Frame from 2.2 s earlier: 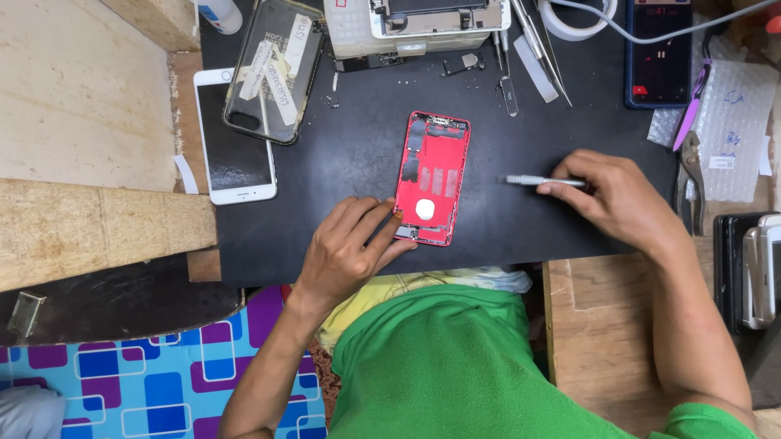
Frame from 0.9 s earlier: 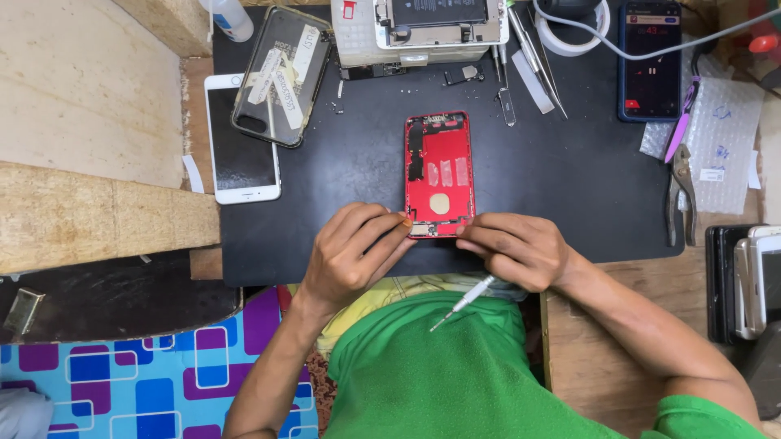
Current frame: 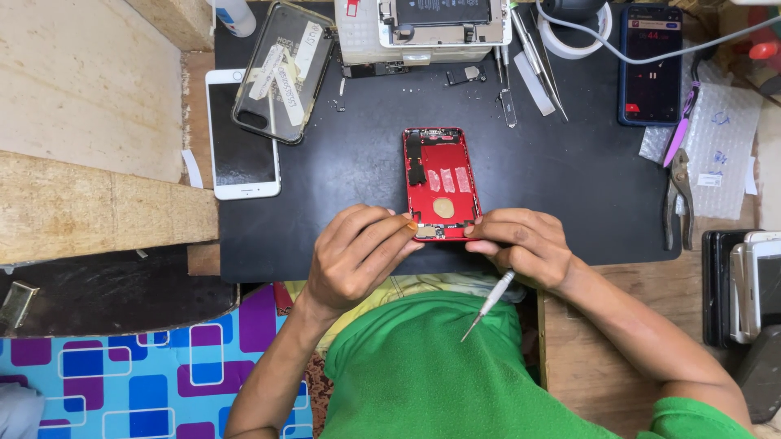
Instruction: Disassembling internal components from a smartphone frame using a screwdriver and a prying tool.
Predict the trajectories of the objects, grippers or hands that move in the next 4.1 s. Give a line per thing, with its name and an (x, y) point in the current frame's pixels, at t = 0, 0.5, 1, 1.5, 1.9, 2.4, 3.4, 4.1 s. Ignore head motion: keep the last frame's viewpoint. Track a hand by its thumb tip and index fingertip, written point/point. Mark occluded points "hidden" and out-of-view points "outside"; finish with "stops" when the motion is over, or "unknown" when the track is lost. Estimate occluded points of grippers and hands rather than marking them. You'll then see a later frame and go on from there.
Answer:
silver screwdriver with red cap: (495, 295) (508, 263) (512, 221) (483, 188) (465, 163) (439, 167) stops
left hand: (416, 238)/(413, 232) (455, 241)/(450, 242) (404, 149)/(396, 123) (388, 164)/(381, 163) (389, 170)/(382, 158) stops
right hand: (467, 239)/(488, 256) (492, 220)/(514, 241) (499, 234)/(525, 237) (460, 236)/(501, 209) (471, 178)/(468, 169) (437, 172)/(432, 161) (435, 169)/(430, 160) (429, 163)/(427, 160)

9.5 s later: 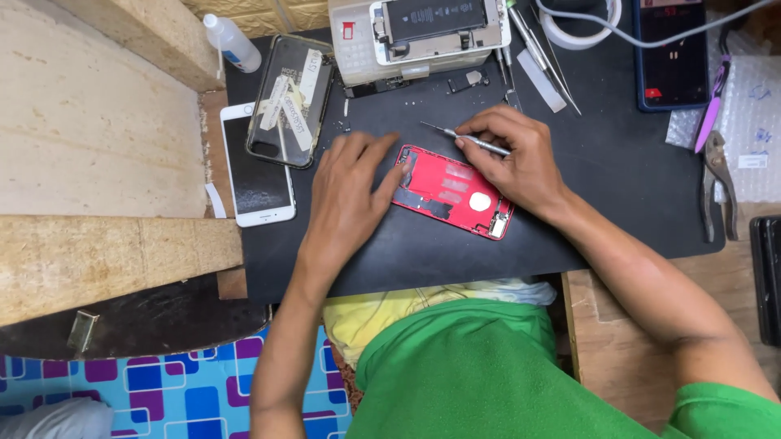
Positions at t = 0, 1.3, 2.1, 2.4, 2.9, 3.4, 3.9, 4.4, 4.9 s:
red smartphone frame: (454, 193) (454, 192) (453, 192) (453, 192) (460, 193) (462, 208) (456, 207) (462, 202) (462, 201)
silver screwdriver with red cap: (475, 141) (480, 138) (487, 127) (496, 118) (525, 101) (528, 133) (495, 113) (480, 108) (455, 114)
left hand: (405, 170)/(396, 139) (432, 146)/(424, 119) (404, 144)/(398, 142) (399, 155)/(397, 151) (466, 254)/(470, 164) (455, 260)/(489, 192) (401, 172)/(404, 167) (415, 155)/(418, 152) (417, 153)/(424, 149)
right hand: (462, 138)/(460, 132) (469, 134)/(467, 127) (481, 132)/(481, 123) (489, 125)/(517, 96) (527, 101)/(551, 71) (537, 143)/(525, 128) (493, 124)/(490, 61) (473, 123)/(497, 68) (454, 122)/(471, 71)

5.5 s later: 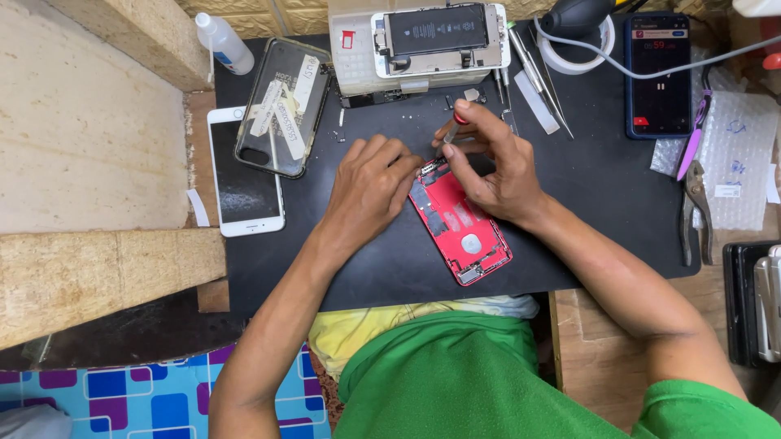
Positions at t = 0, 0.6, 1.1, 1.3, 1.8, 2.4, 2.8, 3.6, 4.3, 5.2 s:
silver screwdriver with red cap: (450, 135) (448, 140) (455, 130) (455, 132) (453, 134) (456, 134) (470, 123) (467, 127) (456, 135) (450, 141)
right hand: (448, 148)/(459, 104) (442, 150)/(458, 105) (448, 143)/(466, 90) (445, 146)/(471, 93) (443, 149)/(466, 96) (445, 152)/(473, 93) (450, 143)/(497, 82) (447, 149)/(490, 92) (440, 154)/(475, 92) (441, 155)/(463, 105)

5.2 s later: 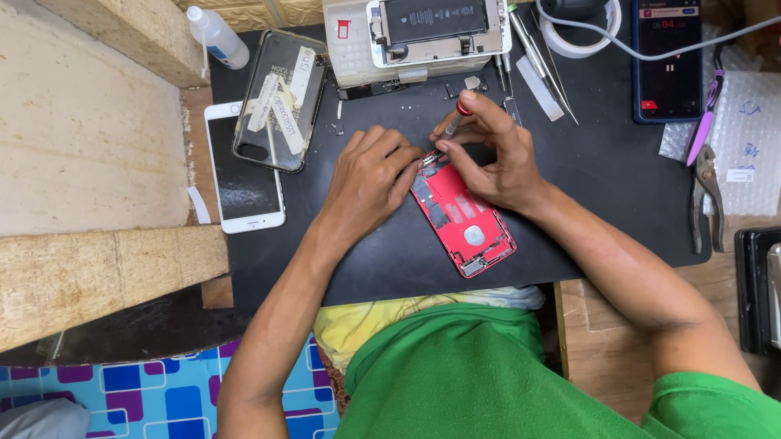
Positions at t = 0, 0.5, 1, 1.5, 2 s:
silver screwdriver with red cap: (450, 129) (444, 134) (447, 128) (458, 120) (476, 92)
right hand: (442, 144)/(463, 92) (439, 142)/(447, 101) (442, 140)/(458, 87) (443, 138)/(475, 84) (456, 111)/(467, 90)

